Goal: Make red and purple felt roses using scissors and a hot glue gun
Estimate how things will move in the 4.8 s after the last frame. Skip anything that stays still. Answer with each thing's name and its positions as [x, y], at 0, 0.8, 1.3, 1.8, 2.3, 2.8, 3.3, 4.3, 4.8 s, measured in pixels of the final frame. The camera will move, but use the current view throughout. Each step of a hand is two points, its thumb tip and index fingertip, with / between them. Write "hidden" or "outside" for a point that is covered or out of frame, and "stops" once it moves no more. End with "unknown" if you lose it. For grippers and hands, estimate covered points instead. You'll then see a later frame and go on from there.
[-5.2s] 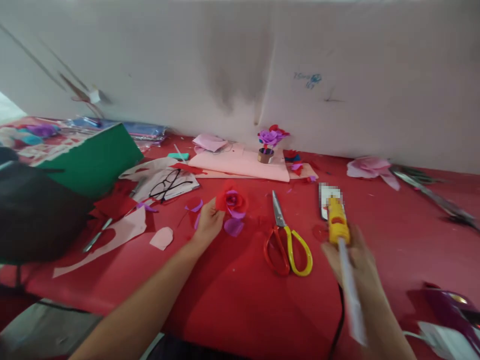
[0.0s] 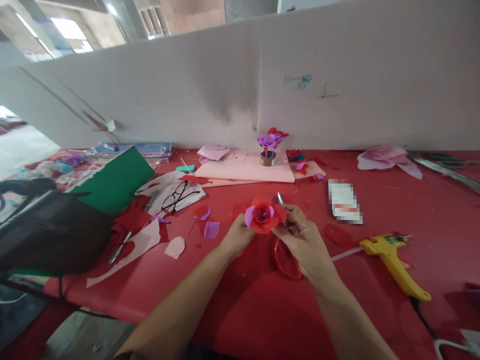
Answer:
red and purple felt rose: [263, 215] [273, 212] [273, 211] [279, 213] [275, 215] [268, 221] [266, 221] [270, 220] [265, 221]
left hand: [274, 224]/[273, 221] [256, 210]/[255, 214] [260, 211]/[256, 209] [262, 213]/[258, 214] [249, 203]/[260, 208] [259, 210]/[254, 212] [258, 211]/[253, 211] [255, 206]/[252, 219] [255, 213]/[254, 214]
right hand: [273, 225]/[271, 214] [276, 222]/[272, 220] [277, 222]/[274, 221] [281, 221]/[279, 220] [278, 225]/[273, 220] [270, 229]/[265, 226] [269, 230]/[265, 231] [269, 230]/[264, 224] [270, 231]/[265, 231]

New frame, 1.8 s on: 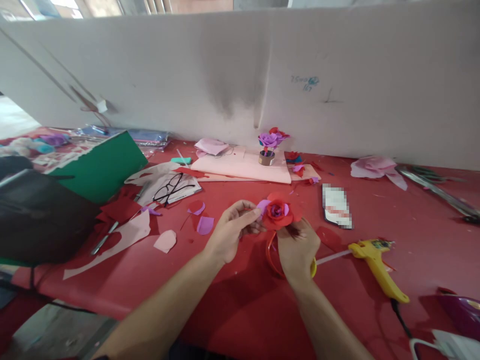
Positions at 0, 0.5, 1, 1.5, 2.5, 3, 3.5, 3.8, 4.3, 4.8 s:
red and purple felt rose: [277, 212] [272, 214] [265, 220] [263, 219] [267, 218] [262, 220] [271, 216] [271, 215] [260, 210] [260, 210]
left hand: [262, 211]/[256, 212] [249, 200]/[259, 206] [259, 208]/[253, 209] [258, 208]/[252, 209] [255, 203]/[250, 216] [253, 210]/[252, 212] [255, 220]/[259, 216] [263, 225]/[262, 229] [246, 218]/[251, 223] [248, 219]/[254, 221]
right hand: [278, 220]/[276, 220] [274, 224]/[270, 219] [266, 228]/[261, 225] [265, 228]/[261, 229] [265, 229]/[261, 223] [266, 230]/[261, 229] [268, 225]/[265, 222] [269, 223]/[265, 219] [286, 211]/[279, 211] [284, 209]/[284, 208]

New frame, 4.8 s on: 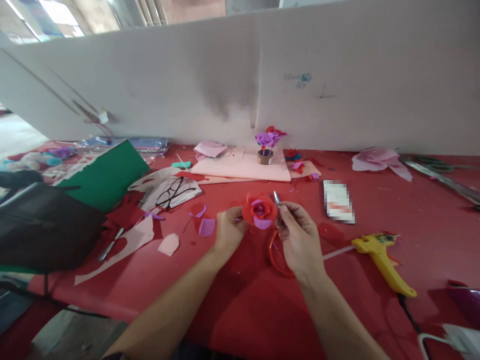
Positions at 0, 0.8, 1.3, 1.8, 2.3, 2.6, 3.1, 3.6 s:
left hand: [247, 219]/[254, 221] [246, 214]/[248, 216] [248, 212]/[250, 206] [252, 217]/[255, 215] [251, 216]/[255, 213] [251, 216]/[257, 212] stops
right hand: [282, 207]/[282, 206] [274, 217]/[273, 213] [268, 220]/[268, 219] [271, 220]/[270, 220] [276, 216]/[275, 216] stops

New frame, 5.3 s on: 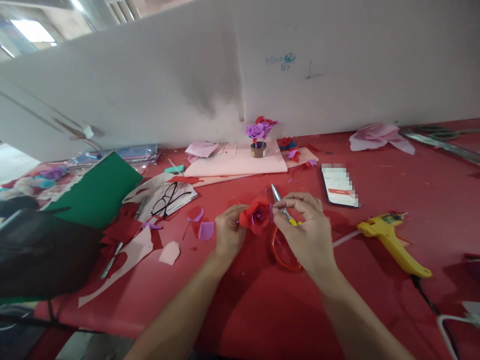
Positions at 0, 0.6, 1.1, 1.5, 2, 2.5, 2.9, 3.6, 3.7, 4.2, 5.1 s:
red and purple felt rose: [258, 215] [256, 212] [257, 212] [260, 212] [235, 198] [247, 204] [232, 197] [215, 188] [214, 188] [230, 195] [206, 182]
left hand: [246, 216]/[255, 214] [249, 214]/[254, 219] [254, 215]/[258, 218] [255, 217]/[261, 220] [232, 206]/[234, 210] [237, 212]/[241, 218] [230, 205]/[229, 210] [215, 200]/[214, 206] [216, 198]/[216, 203] [243, 204]/[241, 202] [220, 194]/[213, 194]
right hand: [278, 209]/[275, 208] [278, 211]/[276, 213] [276, 209]/[273, 207] [282, 210]/[278, 207] [268, 212]/[267, 209] [270, 213]/[267, 210] [260, 219]/[257, 219] [244, 241]/[237, 238] [245, 239]/[238, 238] [248, 221]/[247, 207] [271, 212]/[274, 202]

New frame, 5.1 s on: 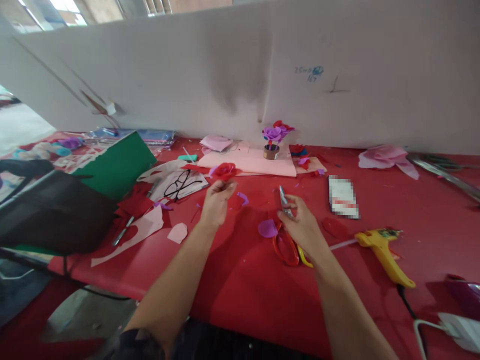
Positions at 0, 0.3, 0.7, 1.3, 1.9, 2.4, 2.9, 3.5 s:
red and purple felt rose: [224, 172] [226, 180] [227, 188] [230, 202] [233, 191] [241, 193] [241, 192] [240, 185]
purple felt petal: [268, 229] [268, 229] [268, 229] [274, 219] [268, 206] [269, 209] [259, 210] [256, 202]
right hand: [280, 209]/[282, 201] [301, 237]/[298, 242] [300, 228]/[293, 222] [283, 217]/[277, 211] [286, 208]/[282, 206] [264, 219]/[259, 219] [276, 212]/[270, 211] [354, 200]/[350, 206]

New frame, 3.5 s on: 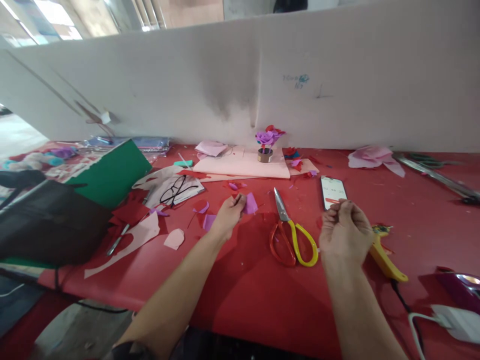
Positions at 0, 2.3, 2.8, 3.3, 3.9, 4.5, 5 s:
yellow hot glue gun: [379, 250] [376, 242] [372, 243] [319, 240] [269, 238] stops
red and purple felt rose: [235, 188] [246, 198] [247, 200] [251, 206] [251, 208] [252, 209] [255, 211]
purple felt petal: [251, 204] [248, 231] [244, 234] [243, 236] [240, 233] [241, 232] [242, 229]
left hand: [251, 194]/[241, 206] [252, 225]/[246, 219] [248, 228]/[245, 220] [249, 229]/[245, 222] [241, 231]/[245, 224] stops
right hand: [343, 198]/[341, 204] [370, 249]/[375, 237] [350, 249]/[358, 260] unknown

